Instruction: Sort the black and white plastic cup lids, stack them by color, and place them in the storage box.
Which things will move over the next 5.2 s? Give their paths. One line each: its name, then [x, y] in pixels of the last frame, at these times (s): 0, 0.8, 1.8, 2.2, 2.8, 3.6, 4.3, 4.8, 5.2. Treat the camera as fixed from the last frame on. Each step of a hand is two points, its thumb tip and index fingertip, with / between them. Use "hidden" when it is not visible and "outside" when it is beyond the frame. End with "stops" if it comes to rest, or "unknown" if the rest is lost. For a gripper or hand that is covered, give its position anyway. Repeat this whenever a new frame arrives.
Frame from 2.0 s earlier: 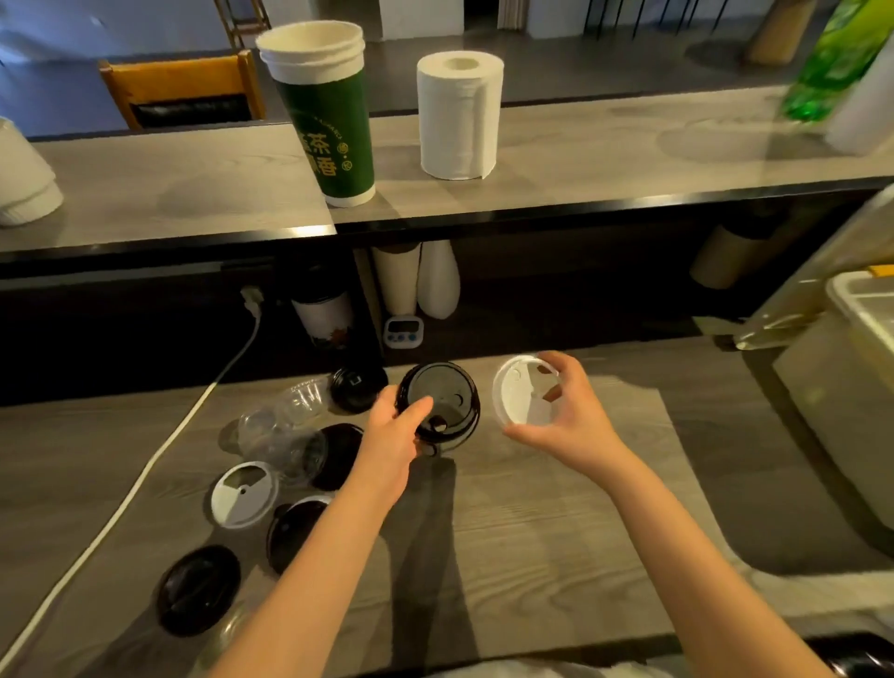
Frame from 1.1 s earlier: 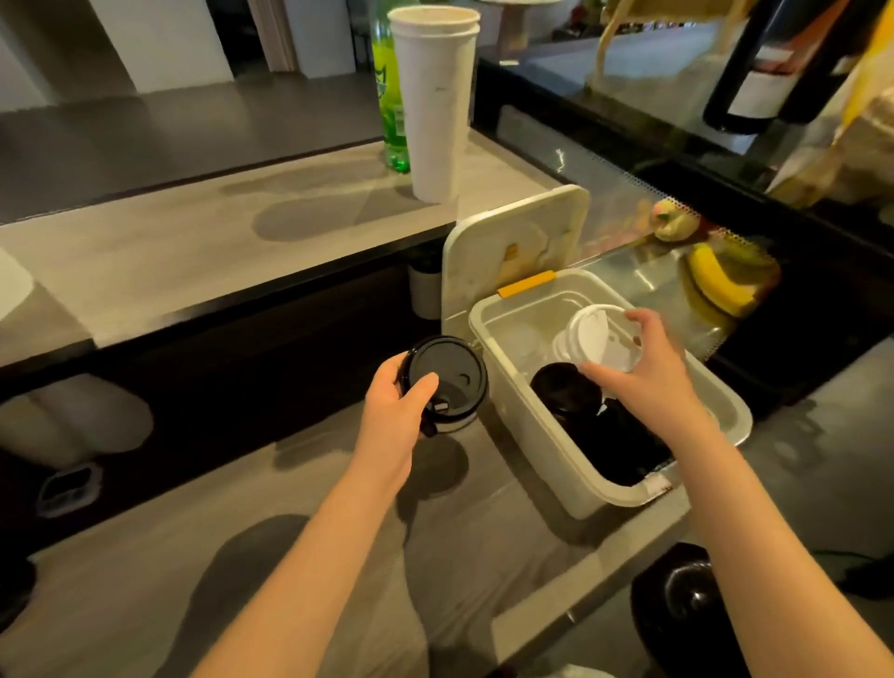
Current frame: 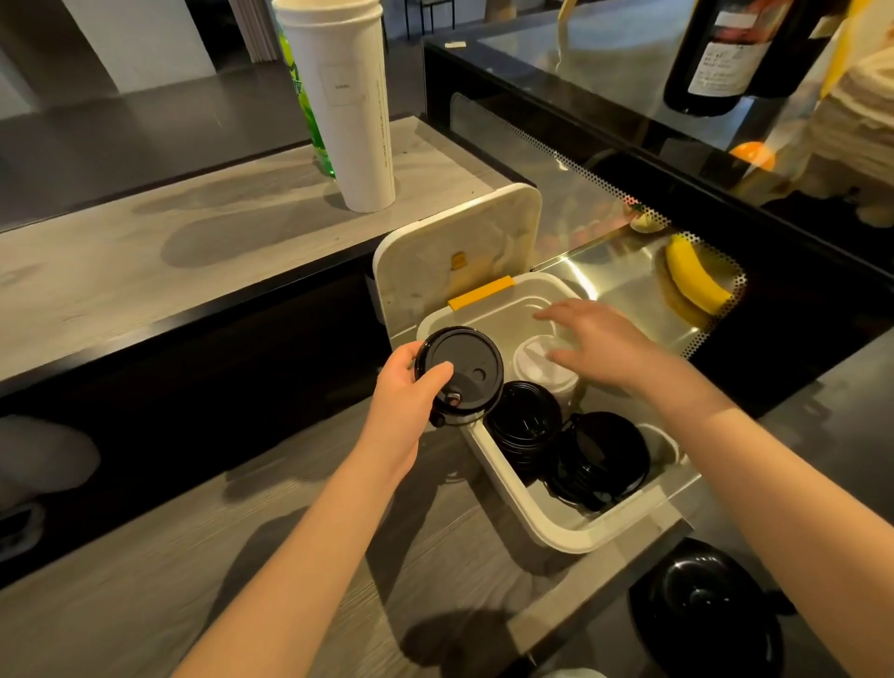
stack of black cup lids: [460, 372] [613, 434] [615, 443] [615, 443] hidden hidden hidden hidden hidden
left hand: [450, 364]/[442, 342] [533, 436]/[532, 401] [389, 441]/[380, 392] [128, 641]/[122, 583] outside outside outside outside outside
right hand: [542, 351]/[529, 309] [610, 415]/[598, 389] [446, 431]/[450, 393] [200, 607]/[210, 548] outside outside outside outside outside

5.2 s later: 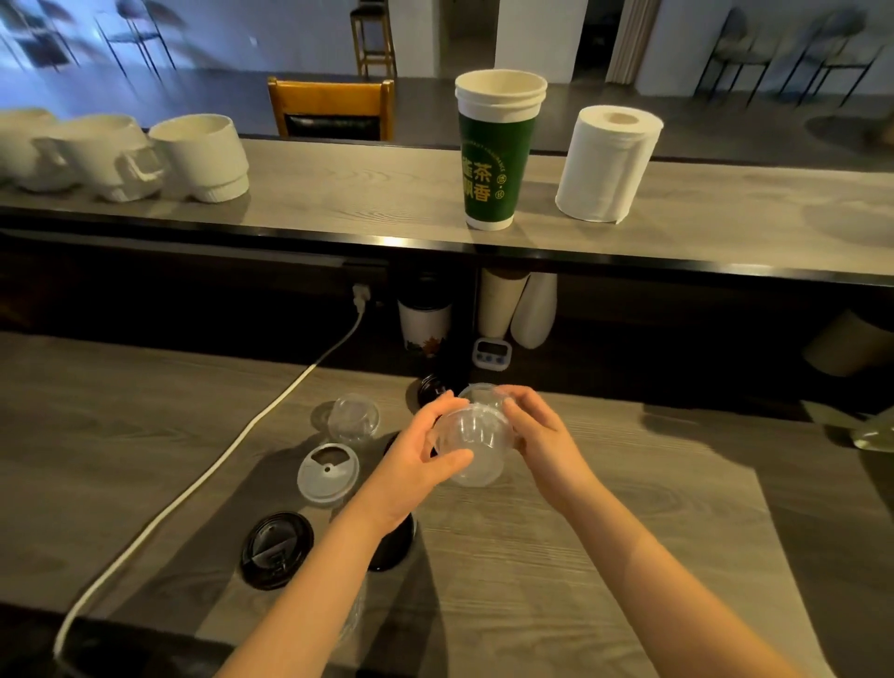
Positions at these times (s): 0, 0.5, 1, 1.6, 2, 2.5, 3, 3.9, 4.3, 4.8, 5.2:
clear plastic dome lid: [486, 415] [476, 440] [486, 412] [502, 392] [504, 406] [494, 441] [472, 498] [445, 525] [488, 480] [507, 470] [637, 477]
clear plastic dome lid: [472, 443] [476, 443] [486, 412] [502, 392] [501, 407] [494, 442] [472, 498] [445, 524] [486, 481] [505, 471] [636, 476]
clear plastic dome lid: [353, 419] [353, 419] [352, 414] [431, 392] [479, 412] [491, 444] [472, 499] [445, 524] [483, 483] [504, 473] [636, 476]
clear plastic dome lid: [345, 612] [345, 612] [345, 612] [345, 612] [345, 612] [345, 612] [345, 612] [346, 585] [421, 487] [489, 473] [627, 474]
left hand: [473, 455]/[470, 402] [463, 452]/[441, 395] [370, 432]/[345, 385] [442, 417]/[418, 369] [496, 441]/[466, 389] [485, 466]/[464, 400] [463, 526]/[441, 458] [354, 604]/[338, 535] [432, 512]/[406, 454] [502, 505]/[474, 436] [616, 494]/[585, 414]
right hand: [501, 401]/[484, 397] [473, 463]/[480, 407] [472, 415]/[498, 386] [484, 391]/[521, 369] [527, 385]/[515, 375] [508, 430]/[496, 401] [478, 523]/[479, 453] [441, 532]/[466, 488] [464, 483]/[496, 445] [493, 481]/[515, 426] [643, 474]/[632, 429]

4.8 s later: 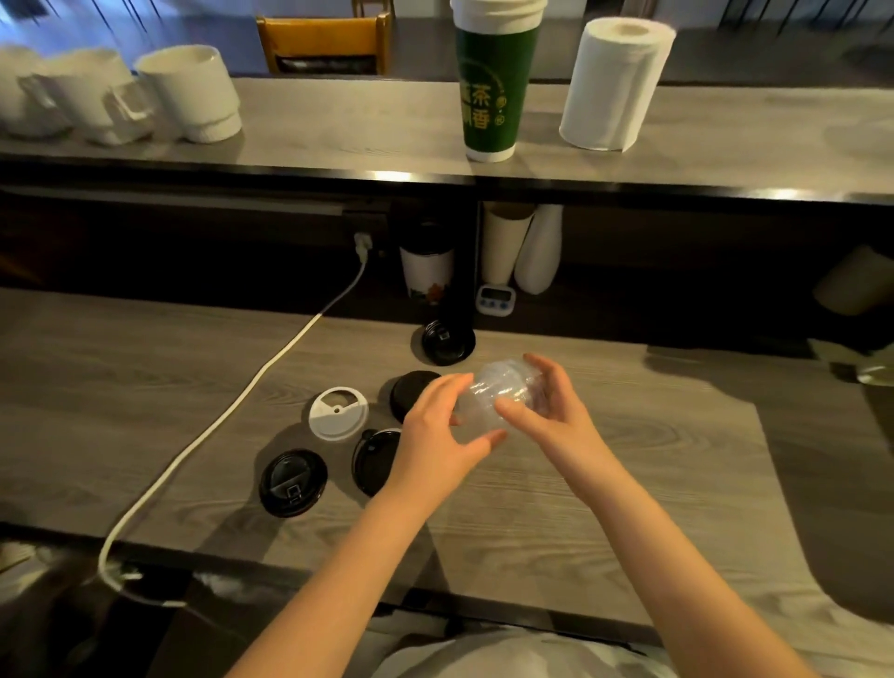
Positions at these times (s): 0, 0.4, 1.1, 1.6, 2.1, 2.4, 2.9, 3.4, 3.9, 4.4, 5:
clear plastic dome lid: [506, 394] [637, 394] outside outside outside outside outside outside outside hidden hidden
clear plastic dome lid: [504, 396] [637, 394] outside outside outside outside outside outside outside hidden hidden
clear plastic dome lid: [503, 397] [637, 394] outside outside outside outside outside outside outside hidden hidden
clear plastic dome lid: [489, 400] [627, 395] outside outside outside outside outside outside outside hidden hidden
black lid with stopper strap: [381, 463] [381, 463] [381, 463] [381, 463] [381, 463] [381, 463] [381, 463] [381, 463] [381, 463] [381, 463] [401, 437]
left hand: [502, 430]/[474, 367] [612, 414]/[584, 343] outside/[880, 369] outside outside outside outside outside [748, 386]/[718, 347] [469, 449]/[446, 402] [422, 462]/[388, 392]
right hand: [493, 405]/[515, 357] [639, 395]/[631, 356] outside outside outside outside outside outside [850, 397]/[841, 368] [539, 433]/[534, 407] [446, 424]/[449, 411]

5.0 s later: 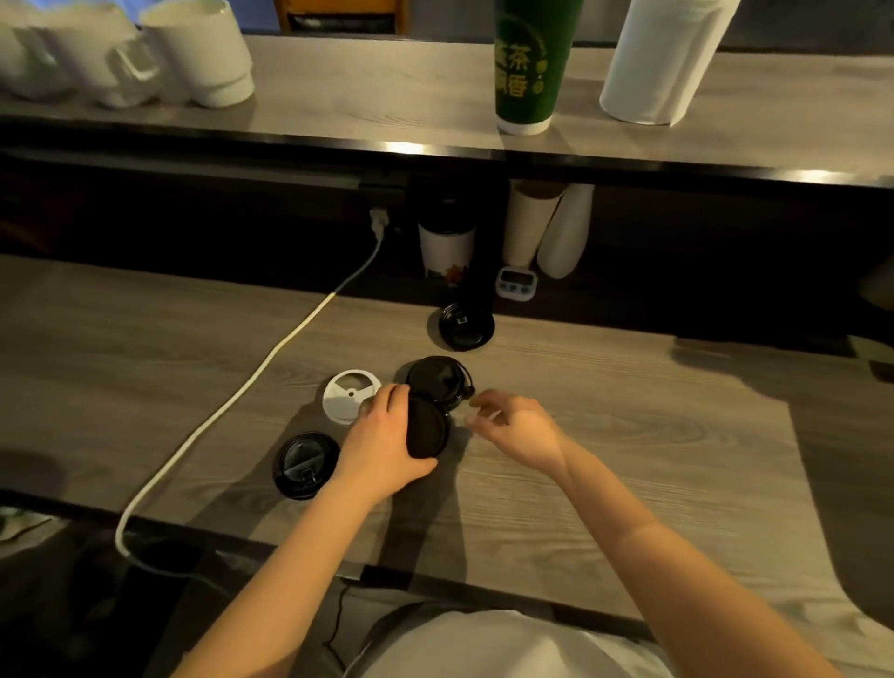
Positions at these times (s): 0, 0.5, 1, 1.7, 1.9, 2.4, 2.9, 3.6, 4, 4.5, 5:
black lid with stopper strap: [418, 426] [506, 394] [548, 382] [506, 358] [508, 370] [536, 391] [568, 389] [734, 404] outside outside outside
black lid with stopper strap: [437, 382] [437, 382] [447, 381] [497, 366] [504, 375] [535, 396] [567, 393] [725, 406] outside outside outside
black plastic cup lid: hidden hidden hidden [428, 376] [428, 376] [440, 378] [445, 382] [611, 362] outside outside outside
left hand: [439, 453]/[405, 380] [468, 413]/[439, 344] [451, 406]/[429, 349] [509, 400]/[475, 312] [522, 400]/[472, 318] [459, 385]/[446, 366] [454, 402]/[428, 355] [594, 355]/[590, 329] [843, 384]/[853, 349] outside outside
right hand: [465, 415]/[468, 401] [520, 398]/[517, 376] [562, 388]/[562, 370] [520, 354]/[520, 348] [523, 367]/[528, 352] [545, 393]/[552, 376] [575, 392]/[590, 379] [730, 414]/[756, 370] outside outside outside

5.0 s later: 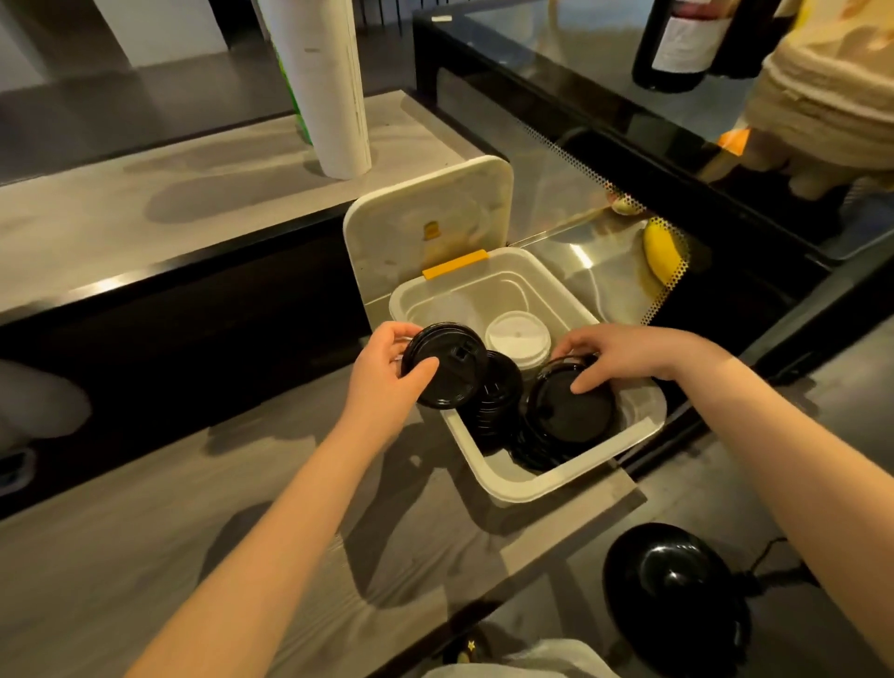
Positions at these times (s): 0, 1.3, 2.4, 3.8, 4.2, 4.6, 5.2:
black plastic cup lid: [444, 365] [492, 383] [480, 379] stops
left hand: [435, 355]/[425, 329] [506, 392]/[500, 353] [143, 482]/[138, 432] outside outside outside outside
right hand: [570, 390]/[551, 367] [552, 414]/[544, 366] [233, 471]/[248, 418] outside outside outside outside

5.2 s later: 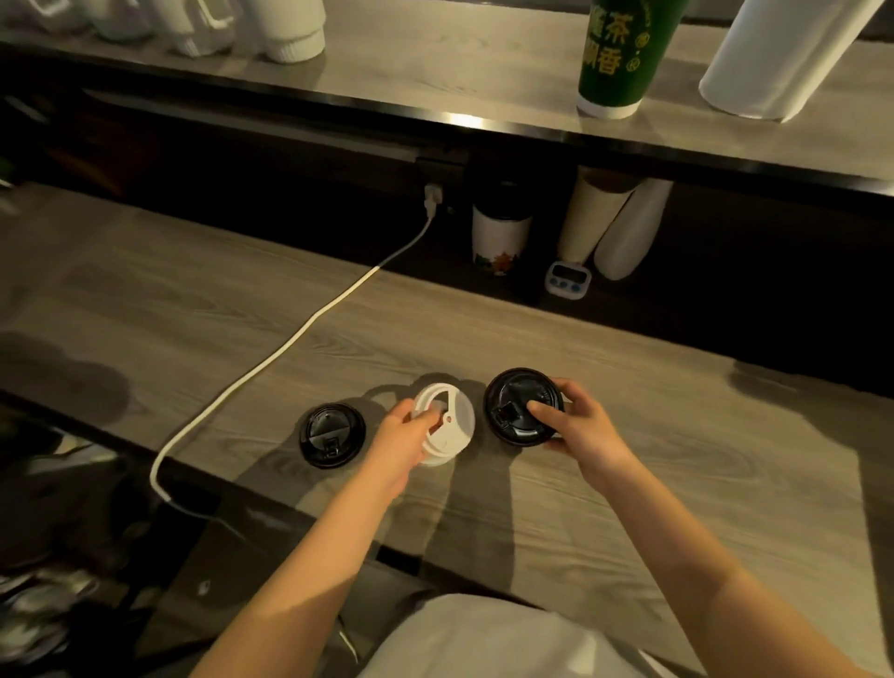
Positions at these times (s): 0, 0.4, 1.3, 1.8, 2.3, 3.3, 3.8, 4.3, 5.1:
black plastic cup lid: [524, 407] [526, 415] [542, 422] [601, 420] outside outside outside outside outside
white plastic cup lid: [441, 419] [432, 423] [440, 436] [510, 436] outside outside hidden outside outside
left hand: [437, 411]/[431, 398] [417, 403]/[415, 394] [443, 436]/[424, 400] [477, 390]/[475, 392] [731, 399]/[736, 398] outside outside outside outside
right hand: [526, 403]/[532, 386] [528, 410]/[535, 392] [543, 417]/[551, 399] [600, 414]/[607, 395] outside outside outside outside outside

